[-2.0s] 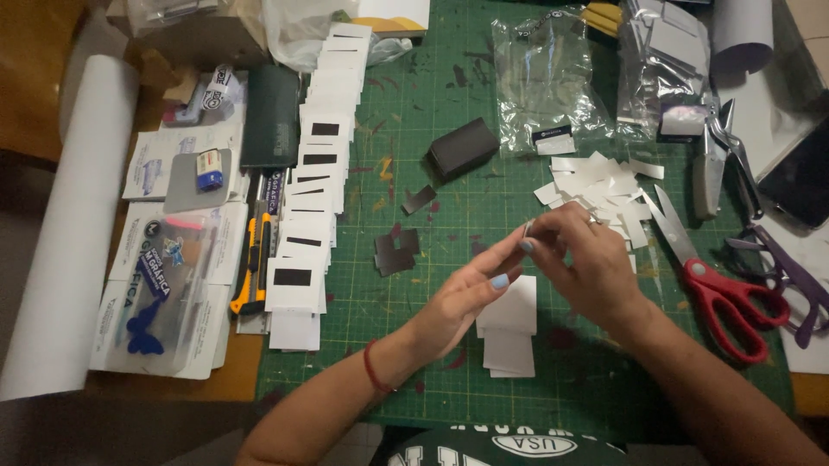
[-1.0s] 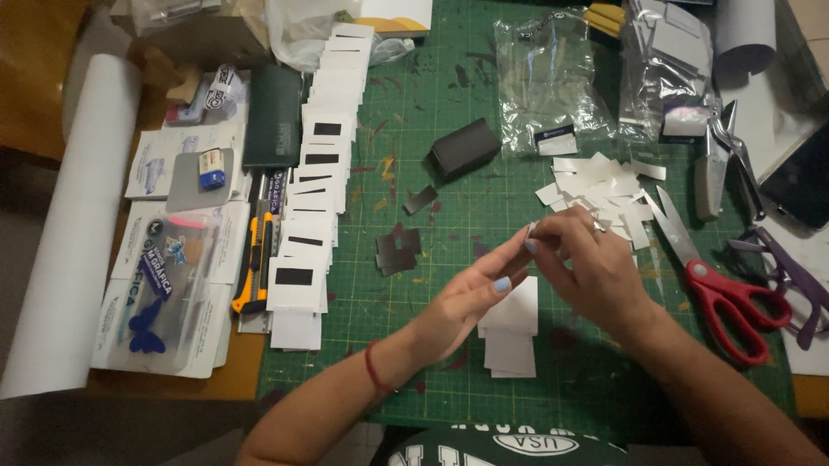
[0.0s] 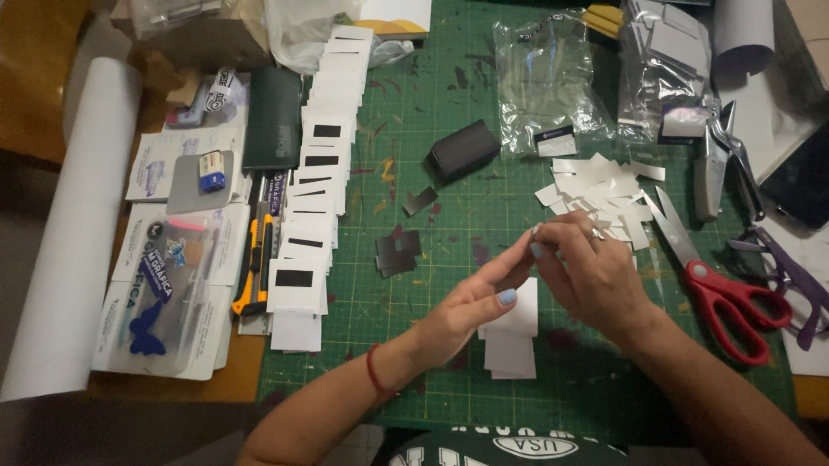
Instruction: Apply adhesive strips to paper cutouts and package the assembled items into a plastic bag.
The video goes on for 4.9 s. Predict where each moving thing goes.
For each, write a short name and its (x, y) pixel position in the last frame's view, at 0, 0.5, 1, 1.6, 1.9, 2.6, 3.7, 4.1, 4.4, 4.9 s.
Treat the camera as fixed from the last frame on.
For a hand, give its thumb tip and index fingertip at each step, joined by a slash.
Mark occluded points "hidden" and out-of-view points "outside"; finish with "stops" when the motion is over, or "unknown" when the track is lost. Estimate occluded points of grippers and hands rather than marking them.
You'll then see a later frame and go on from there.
black adhesive magnet strip: (531, 243) (530, 242) (529, 241) (528, 238) (529, 236) (530, 234) (530, 234) (528, 232) (525, 234) (503, 256)
left hand: (514, 299)/(530, 233) (513, 295)/(526, 229) (512, 294)/(527, 227) (510, 296)/(525, 231) (519, 306)/(528, 227) (531, 318)/(531, 230) (530, 322)/(531, 228) (527, 320)/(529, 226) (527, 311)/(523, 228) (516, 273)/(510, 245)
right hand: (540, 248)/(534, 241) (543, 245)/(532, 240) (546, 241)/(536, 234) (534, 242)/(535, 230) (540, 240)/(532, 234) (542, 242)/(528, 241) (543, 244)/(532, 240) (544, 241)/(531, 238) (535, 243)/(526, 232) (519, 270)/(511, 261)

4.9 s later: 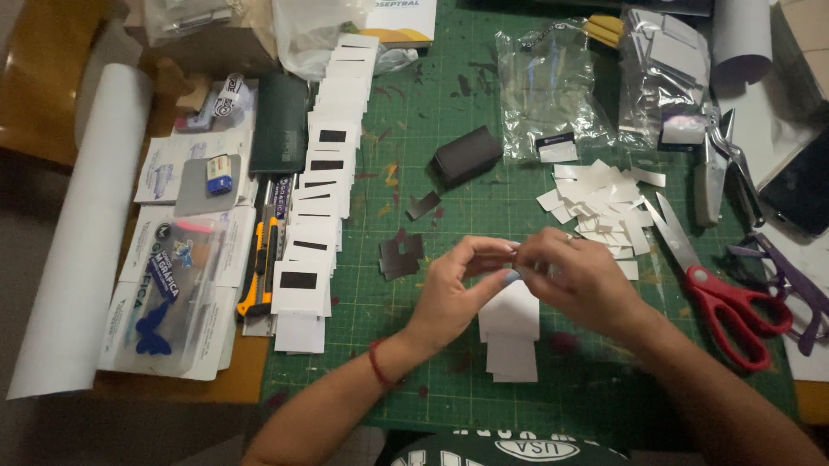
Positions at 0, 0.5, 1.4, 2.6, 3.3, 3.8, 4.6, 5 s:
black adhesive magnet strip: (508, 260) (515, 248) (551, 248) (509, 294) (508, 293) (512, 291) (499, 279) (495, 268)
white paper card: (509, 311) (509, 311) (509, 311) (509, 311) (509, 311) (513, 306) (500, 304) (495, 295)
left hand: (521, 277)/(515, 249) (498, 257)/(497, 253) (523, 355)/(521, 318) (522, 380)/(520, 335) (519, 381)/(515, 333) (523, 380)/(514, 331) (484, 363)/(484, 303) (485, 347)/(484, 320)
right hand: (523, 274)/(516, 265) (578, 236)/(568, 225) (578, 251)/(581, 243) (526, 287)/(529, 287) (522, 292)/(529, 288) (522, 290)/(551, 278) (540, 275)/(533, 266) (547, 260)/(530, 248)

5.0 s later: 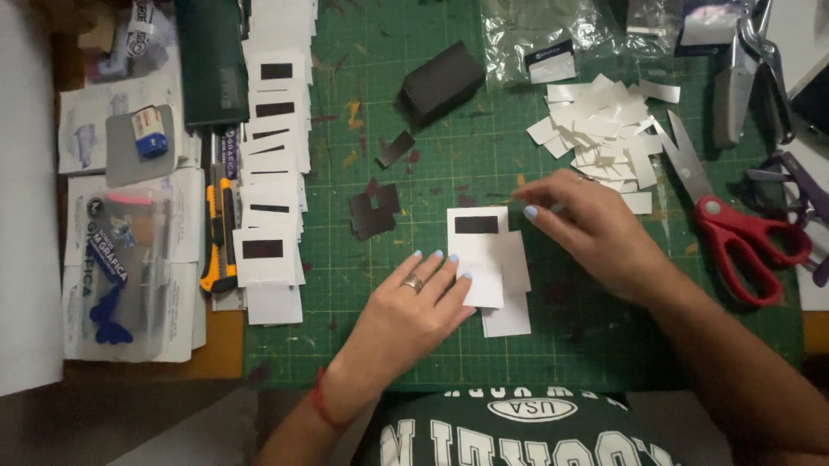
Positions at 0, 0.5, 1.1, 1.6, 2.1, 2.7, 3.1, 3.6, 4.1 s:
black adhesive magnet strip: (477, 224) (468, 221) (331, 205) (252, 218) (247, 214) stops
white paper card: (477, 255) (470, 252) (313, 237) (250, 249) (231, 245) stops
black adhesive magnet strip: hidden hidden hidden hidden (356, 215) (367, 195) (363, 201) (361, 196) (449, 225)
left hand: (471, 306)/(469, 278) (466, 294)/(467, 274) (297, 277)/(297, 262) (251, 294)/(248, 283) (368, 234)/(333, 211) (379, 205)/(360, 183) (342, 187)/(347, 165) (355, 211)/(358, 185) (425, 224)/(433, 218)
right hand: (534, 211)/(515, 196) (522, 217)/(502, 185) (533, 214)/(516, 184) (531, 217)/(514, 193) (527, 217)/(513, 196) (525, 216)/(509, 198) (525, 227)/(505, 210) (489, 273)/(468, 260) (488, 238)/(468, 196)

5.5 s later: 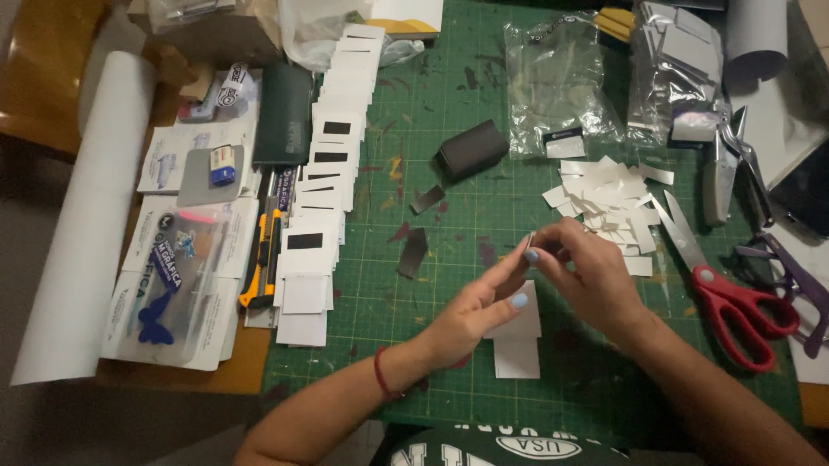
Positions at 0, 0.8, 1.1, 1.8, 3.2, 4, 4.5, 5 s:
left hand: (524, 302)/(528, 238) (525, 310)/(525, 236) (510, 298)/(520, 232) (535, 327)/(513, 241) (533, 328)/(515, 238) (530, 326)/(521, 242) (528, 325)/(518, 244) (540, 335)/(523, 237)

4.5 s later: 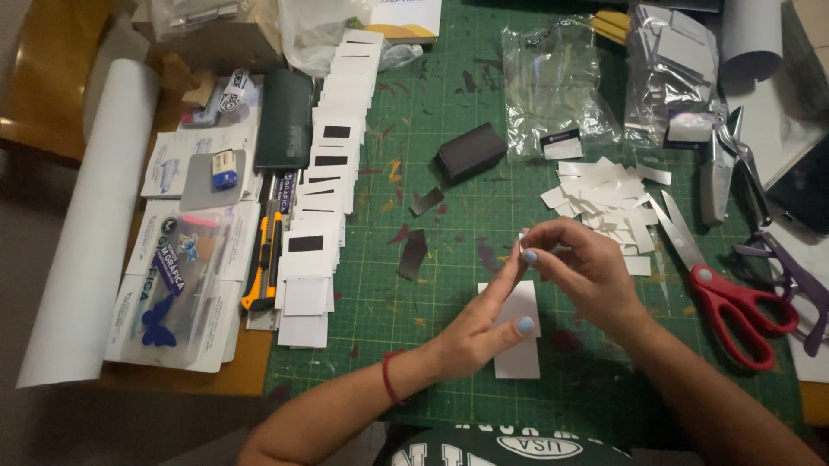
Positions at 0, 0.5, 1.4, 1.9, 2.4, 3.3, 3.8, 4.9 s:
black adhesive magnet strip: (521, 247) (520, 244) (508, 261) (505, 253) (504, 251) (508, 262) (516, 259) (514, 270)
white backing paper strip: (523, 239) (523, 239) (514, 260) hidden hidden hidden hidden hidden
left hand: (529, 327)/(518, 247) (540, 337)/(522, 240) (510, 272)/(513, 260) (484, 256)/(493, 249) (482, 254)/(490, 255) (485, 263)/(498, 248) (500, 271)/(507, 257) (507, 278)/(505, 273)
right hand: (532, 256)/(525, 243) (533, 260)/(530, 244) (524, 281)/(519, 270) (628, 194)/(638, 194) (595, 208)/(601, 180) (534, 269)/(526, 267) (539, 260)/(540, 259) (538, 263)/(531, 254)

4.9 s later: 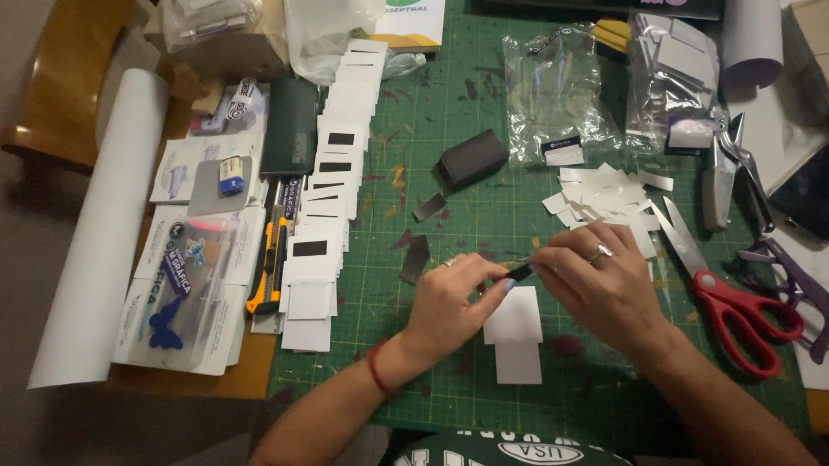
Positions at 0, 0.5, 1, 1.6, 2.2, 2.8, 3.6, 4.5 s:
black adhesive magnet strip: (517, 273) (517, 265) (557, 246) (514, 322) (510, 319) (511, 315) stops
left hand: (510, 282)/(508, 277) (500, 271)/(504, 265) (527, 420)/(527, 400) (511, 403)/(518, 369) (509, 397)/(517, 370) (510, 371)/(506, 319) (507, 367)/(505, 321) (516, 391)/(505, 319)
right hand: (541, 267)/(534, 257) (542, 267)/(536, 257) (584, 248)/(587, 242) (529, 311)/(525, 311) (524, 305)/(523, 308) (520, 304)/(523, 304) (522, 297)/(543, 293) (529, 297)/(540, 291)

